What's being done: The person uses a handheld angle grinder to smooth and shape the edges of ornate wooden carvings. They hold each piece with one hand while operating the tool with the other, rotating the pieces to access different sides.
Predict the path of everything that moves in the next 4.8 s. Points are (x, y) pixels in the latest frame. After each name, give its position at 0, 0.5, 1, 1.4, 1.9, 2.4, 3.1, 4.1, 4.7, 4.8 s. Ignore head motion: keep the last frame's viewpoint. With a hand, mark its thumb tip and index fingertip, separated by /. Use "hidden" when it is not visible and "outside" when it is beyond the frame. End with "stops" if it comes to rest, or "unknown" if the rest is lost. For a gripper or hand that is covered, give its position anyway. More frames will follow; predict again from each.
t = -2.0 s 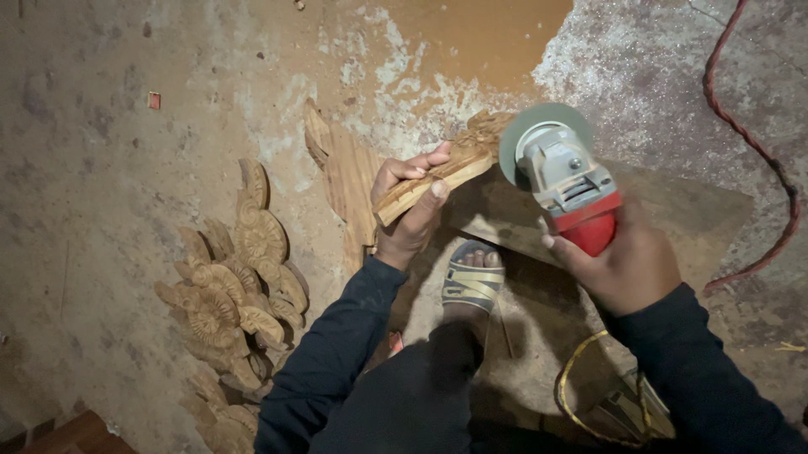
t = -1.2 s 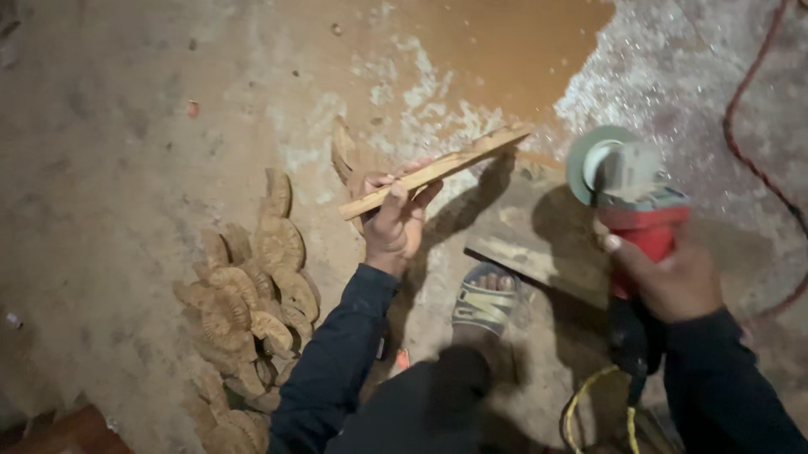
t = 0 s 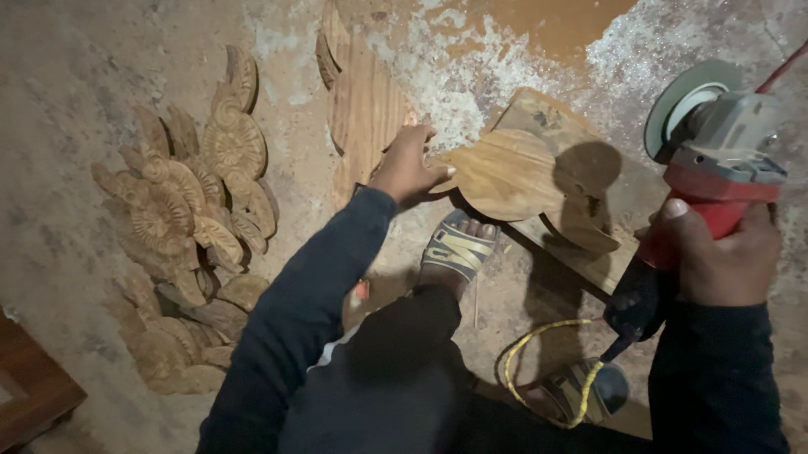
red and grey angle grinder: (715, 187) (704, 182) (678, 168) (616, 180) (557, 182) (601, 177) (555, 189) (625, 170) (533, 191) (543, 189)
floral carved wooden piece: (508, 174) (512, 160) (439, 79) (475, 97) (473, 102) (471, 102) (470, 107) (465, 108) (456, 114) (457, 114)
left hand: (451, 170)/(434, 141) (458, 171)/(447, 155) (420, 98)/(400, 80) (431, 118)/(431, 107) (426, 110)/(434, 114) (421, 113)/(429, 116) (424, 113)/(433, 113) (416, 134)/(419, 112) (410, 138)/(417, 113) (410, 139)/(416, 114)
right hand: (679, 205)/(702, 181) (666, 210)/(692, 187) (639, 205)/(677, 181) (585, 223)/(619, 194) (536, 227)/(591, 171) (572, 219)/(601, 184) (532, 237)/(590, 179) (588, 205)/(615, 176) (516, 239)/(564, 177) (524, 235)/(570, 179)

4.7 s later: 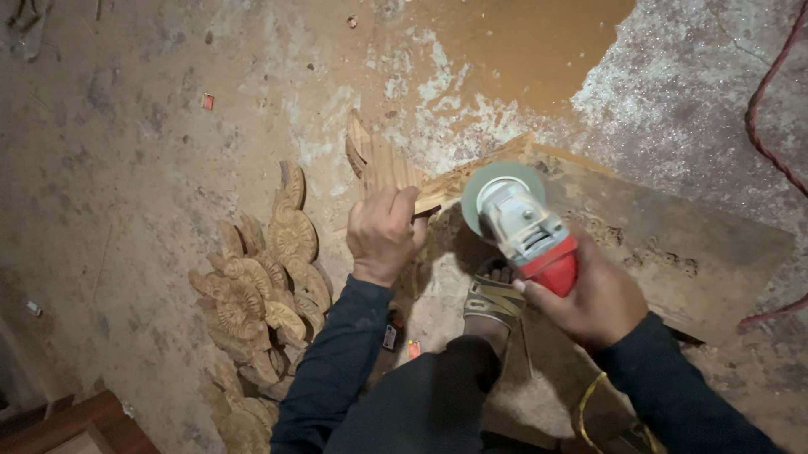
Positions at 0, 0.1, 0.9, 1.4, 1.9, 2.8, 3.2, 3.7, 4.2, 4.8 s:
red and grey angle grinder: (534, 241) (543, 237) (636, 196) (645, 203) (662, 194) (674, 199) (630, 212) (572, 233) (559, 237) (578, 228)
floral carved wooden piece: (449, 187) (450, 187) (455, 172) (463, 175) (470, 188) (483, 207) (468, 209) (455, 216) stops
left hand: (415, 213)/(415, 194) (415, 214)/(414, 194) (412, 208)/(405, 202) (420, 211)/(415, 204) (435, 220)/(434, 214) (453, 231)/(442, 216) (456, 220)/(446, 203) (454, 229)/(440, 216) stops
right hand: (526, 288)/(563, 223) (533, 284)/(569, 224) (613, 234)/(628, 215) (621, 238)/(634, 219) (636, 228)/(652, 204) (642, 229)/(663, 201) (600, 249)/(634, 211) (554, 274)/(604, 229) (545, 280)/(595, 226) (558, 273)/(603, 234)

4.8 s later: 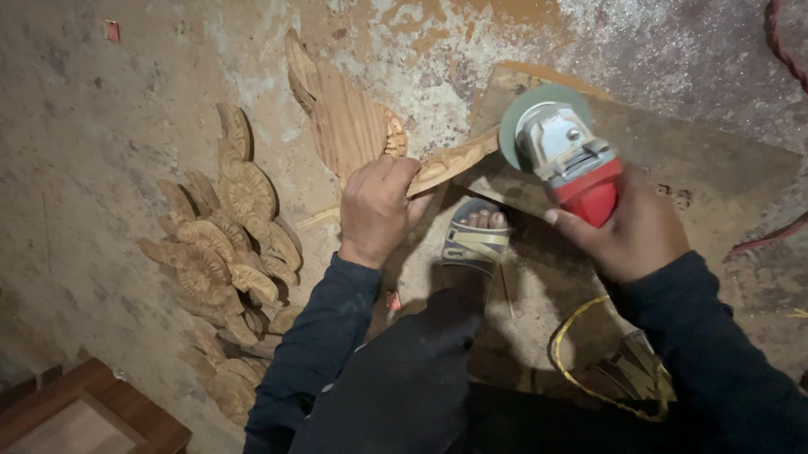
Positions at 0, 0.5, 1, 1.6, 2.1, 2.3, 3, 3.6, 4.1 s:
red and grey angle grinder: (576, 165) (559, 177) (610, 148) (626, 145) (638, 137) (621, 140) (637, 141) (581, 163) (589, 163)
floral carved wooden piece: (442, 165) (440, 166) (446, 154) (427, 169) (450, 153) (451, 151) (450, 156) stops
left hand: (435, 183)/(417, 170) (437, 184)/(417, 172) (417, 176)/(397, 159) (407, 165)/(401, 152) (407, 178)/(385, 164) (406, 179)/(385, 168) stops
right hand: (554, 219)/(603, 170) (541, 227)/(594, 173) (583, 194)/(616, 172) (594, 184)/(629, 161) (605, 181)/(641, 154) (593, 184)/(629, 155) (604, 183)/(643, 157) (562, 205)/(599, 175) (568, 205)/(616, 174)

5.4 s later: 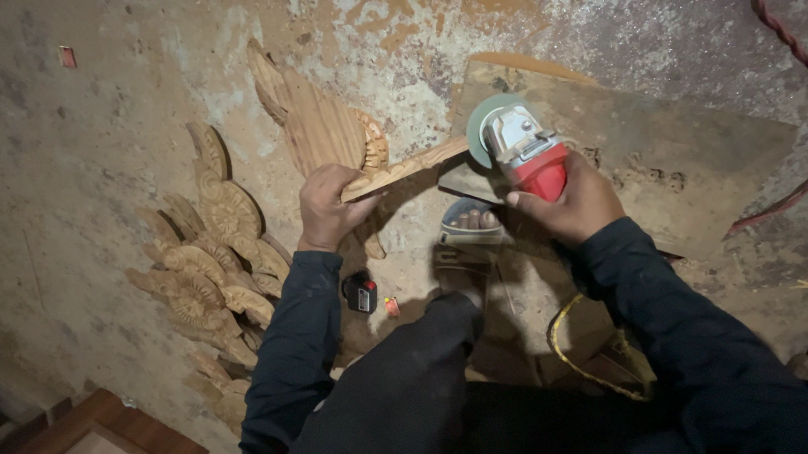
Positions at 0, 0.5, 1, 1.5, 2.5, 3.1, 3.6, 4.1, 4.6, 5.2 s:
red and grey angle grinder: (530, 154) (545, 149) (603, 130) (716, 79) (710, 86) (725, 78) (623, 118) (550, 149) (631, 112) (567, 152)
floral carved wooden piece: (417, 164) (420, 164) (418, 164) (451, 164) (468, 166) (468, 160) (482, 145) (480, 150) stops
left hand: (382, 188)/(360, 178) (382, 192)/(360, 181) (373, 193)/(357, 181) (461, 221)/(465, 193) (449, 172)/(429, 156) (434, 160)/(425, 155) (427, 200)/(417, 146) (416, 199)/(425, 163) (411, 188)/(422, 158) (408, 182)/(421, 156)
right hand: (515, 201)/(551, 158) (532, 194)/(573, 158) (577, 174)/(621, 144) (679, 111)/(694, 90) (681, 114)/(685, 107) (689, 110)/(702, 91) (598, 164)/(634, 121) (544, 191)/(581, 144) (595, 158)/(644, 121) (552, 195)/(596, 150)

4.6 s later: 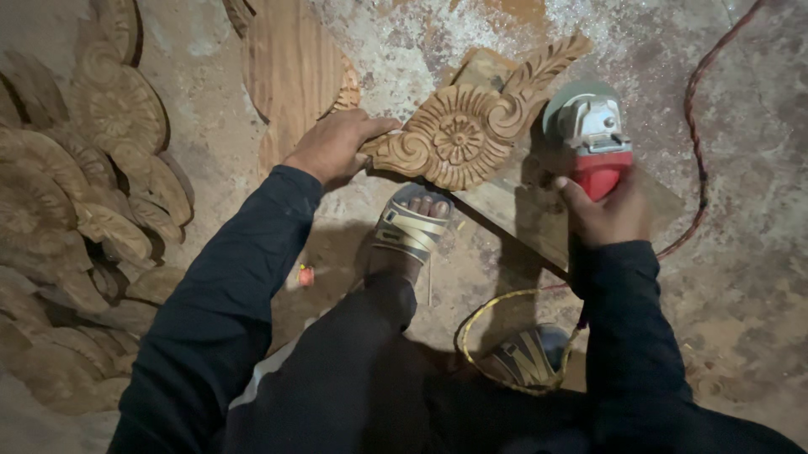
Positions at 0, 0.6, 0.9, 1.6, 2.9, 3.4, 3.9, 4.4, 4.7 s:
red and grey angle grinder: (598, 151) (538, 168) (582, 151) (587, 159) (657, 156) (619, 161) (577, 159) (563, 161) (604, 176)
floral carved wooden piece: (457, 137) (454, 140) (453, 136) (489, 91) hidden (500, 87) (475, 111) stops
left hand: (371, 152)/(395, 125) (371, 145)/(396, 122) (370, 148)/(393, 120) (397, 163)/(408, 124) unknown
right hand: (558, 181)/(602, 163) (513, 203)/(559, 175) (550, 181)/(593, 163) (557, 189)/(588, 162) (625, 180)/(656, 168) (585, 187)/(617, 170) (548, 192)/(589, 168) (535, 196)/(582, 178) (571, 203)/(617, 185)

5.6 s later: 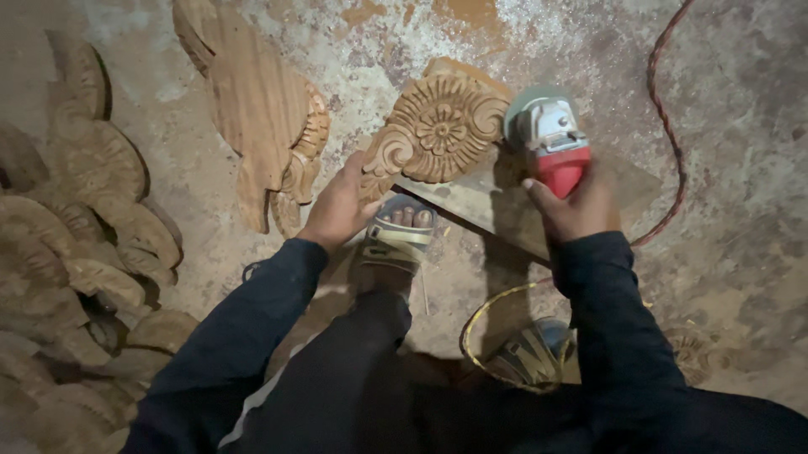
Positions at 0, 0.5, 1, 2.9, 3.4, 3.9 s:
red and grey angle grinder: (558, 149) (679, 137) (661, 120) hidden hidden (581, 202)
floral carved wooden piece: (442, 129) (457, 122) (434, 117) (442, 125) (320, 50) (47, 182)
left hand: (383, 202)/(362, 151) (373, 206)/(358, 164) (353, 209)/(341, 185) (401, 180)/(379, 135) (328, 147)/(307, 123) (170, 190)/(121, 200)
right hand: (531, 183)/(570, 160) (640, 149)/(674, 148) (662, 122)/(650, 118) unknown

